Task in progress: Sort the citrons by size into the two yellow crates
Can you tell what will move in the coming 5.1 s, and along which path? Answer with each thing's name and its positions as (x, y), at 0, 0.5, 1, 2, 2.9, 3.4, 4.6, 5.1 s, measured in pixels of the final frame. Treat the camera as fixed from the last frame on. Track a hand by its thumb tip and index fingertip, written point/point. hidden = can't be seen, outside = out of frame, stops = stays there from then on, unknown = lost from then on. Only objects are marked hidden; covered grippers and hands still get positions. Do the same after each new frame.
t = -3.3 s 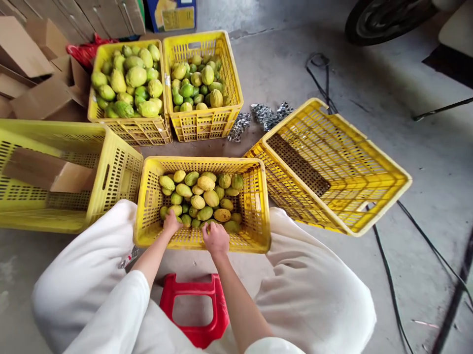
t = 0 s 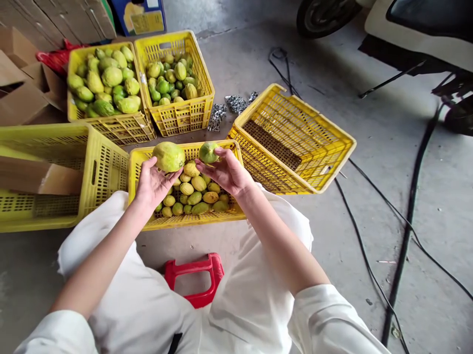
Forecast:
large yellow citron: (169, 157) (170, 159) (171, 164) (167, 161) (164, 160) (160, 162) (157, 163) (161, 163)
left hand: (157, 156)/(160, 153) (155, 155)/(159, 153) (159, 151)/(167, 155) (160, 157)/(159, 152) (155, 156)/(157, 155) (146, 155)/(158, 158) (148, 154)/(153, 157) (157, 155)/(157, 156)

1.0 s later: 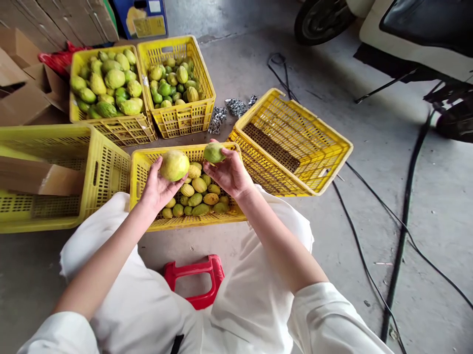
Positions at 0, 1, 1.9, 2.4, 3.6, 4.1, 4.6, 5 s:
large yellow citron: (174, 165) (170, 163) (167, 161) (163, 163) (159, 164) (163, 164) (168, 162) (167, 167)
left hand: (162, 152)/(169, 157) (163, 158)/(162, 154) (159, 157)/(160, 157) (149, 156)/(161, 159) (152, 155)/(156, 158) (160, 156)/(160, 157) (163, 157)/(162, 159) (165, 160)/(163, 159)
right hand: (217, 147)/(213, 145) (218, 146)/(214, 146) (213, 149)/(215, 151) (219, 148)/(218, 149) (220, 146)/(219, 149) (218, 150)/(222, 151) (221, 144)/(217, 151) (218, 144)/(214, 152)

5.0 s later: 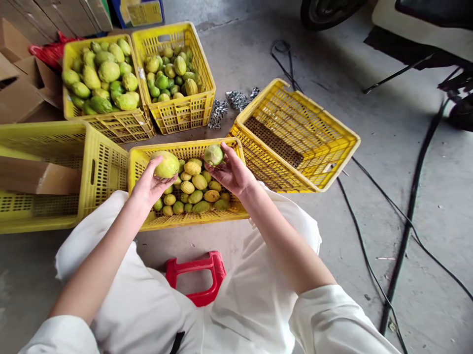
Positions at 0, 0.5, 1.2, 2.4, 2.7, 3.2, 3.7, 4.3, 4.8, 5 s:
large yellow citron: (165, 165) (168, 163) (166, 164) (164, 154) (159, 154) (165, 156) (164, 159) (164, 160) (169, 158) (170, 160)
left hand: (162, 158)/(161, 157) (168, 155)/(165, 161) (169, 157)/(163, 157) (171, 156)/(158, 153) (163, 153)/(152, 157) (165, 152)/(157, 155) (162, 150)/(156, 153) (168, 156)/(161, 157) (173, 158)/(162, 158) (173, 158)/(164, 158)
right hand: (218, 140)/(213, 149) (211, 145)/(210, 153) (205, 153)/(208, 156) (215, 151)/(216, 152) (213, 149)/(215, 152) (222, 141)/(225, 148) (224, 143)/(223, 148) (222, 138)/(222, 147) (216, 143)/(219, 147) (216, 143)/(220, 147)

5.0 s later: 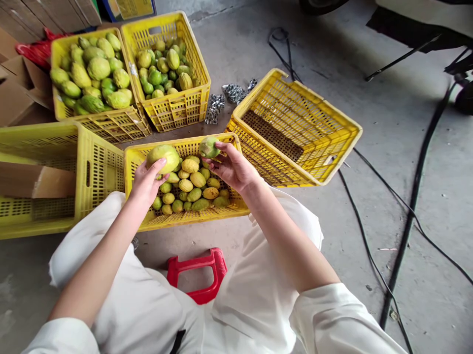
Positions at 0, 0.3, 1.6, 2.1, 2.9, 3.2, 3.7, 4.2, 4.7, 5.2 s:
large yellow citron: (163, 159) (163, 161) (153, 160) (154, 162) (159, 162) (159, 165) (163, 163) (157, 160) stops
small green citron: (209, 148) (207, 147) (212, 148) (209, 150) (210, 143) (213, 143) (212, 139) (210, 142) (208, 150) (202, 158)
left hand: (166, 158)/(158, 158) (168, 161)/(156, 157) (148, 154)/(146, 158) (152, 154)/(147, 156) (156, 156)/(154, 157) (157, 156)/(156, 156) (164, 160)/(158, 161) (153, 152)/(153, 155) (155, 152)/(153, 154) (159, 155)/(153, 155)
right hand: (210, 141)/(215, 144) (210, 141)/(213, 144) (216, 139)/(215, 145) (214, 136)/(213, 143) (214, 136)/(216, 143) (219, 129)/(213, 141) (220, 133)/(216, 143) (211, 141)/(211, 141) (202, 155)/(217, 146) (197, 168)/(210, 149)

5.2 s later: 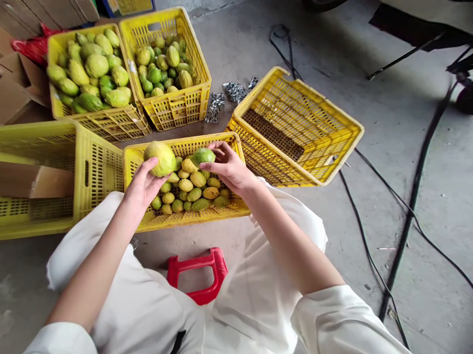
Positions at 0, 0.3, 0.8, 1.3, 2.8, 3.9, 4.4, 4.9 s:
large yellow citron: (160, 158) (160, 158) (159, 156) (157, 156) (146, 172) (149, 182) (129, 130) (111, 80)
left hand: (159, 155)/(153, 155) (156, 151)/(154, 152) (153, 149)/(152, 151) (149, 151)/(150, 152) (134, 160)/(136, 165) (141, 173)/(143, 178) unknown
right hand: (198, 168)/(212, 150) (197, 171)/(209, 151) (196, 171)/(208, 150) (195, 169)/(204, 156) (193, 185)/(193, 182) (201, 204)/(200, 204) (202, 206)/(199, 206) (203, 208)/(202, 206)

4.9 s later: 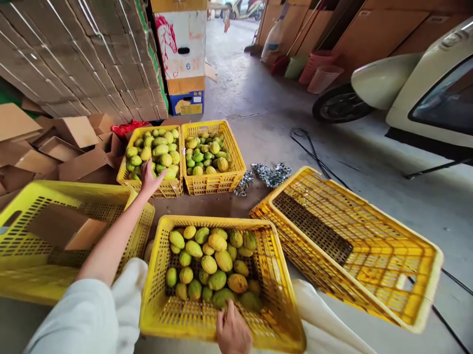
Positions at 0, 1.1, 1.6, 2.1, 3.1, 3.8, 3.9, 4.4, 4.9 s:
round green-yellow citron: hidden hidden hidden hidden (200, 289) (211, 277) (215, 278) (216, 257) (210, 253)
large oblong yellow-green citron: hidden hidden hidden hidden hidden (255, 290) (253, 281) (262, 253) (272, 249)
right hand: (226, 305)/(223, 297) (221, 310)/(220, 300) (221, 308)/(220, 301) (219, 311)/(218, 308) (238, 266)/(245, 260) (259, 270)/(241, 271) (257, 260)/(241, 262) (259, 269)/(263, 245) (270, 268)/(266, 236)

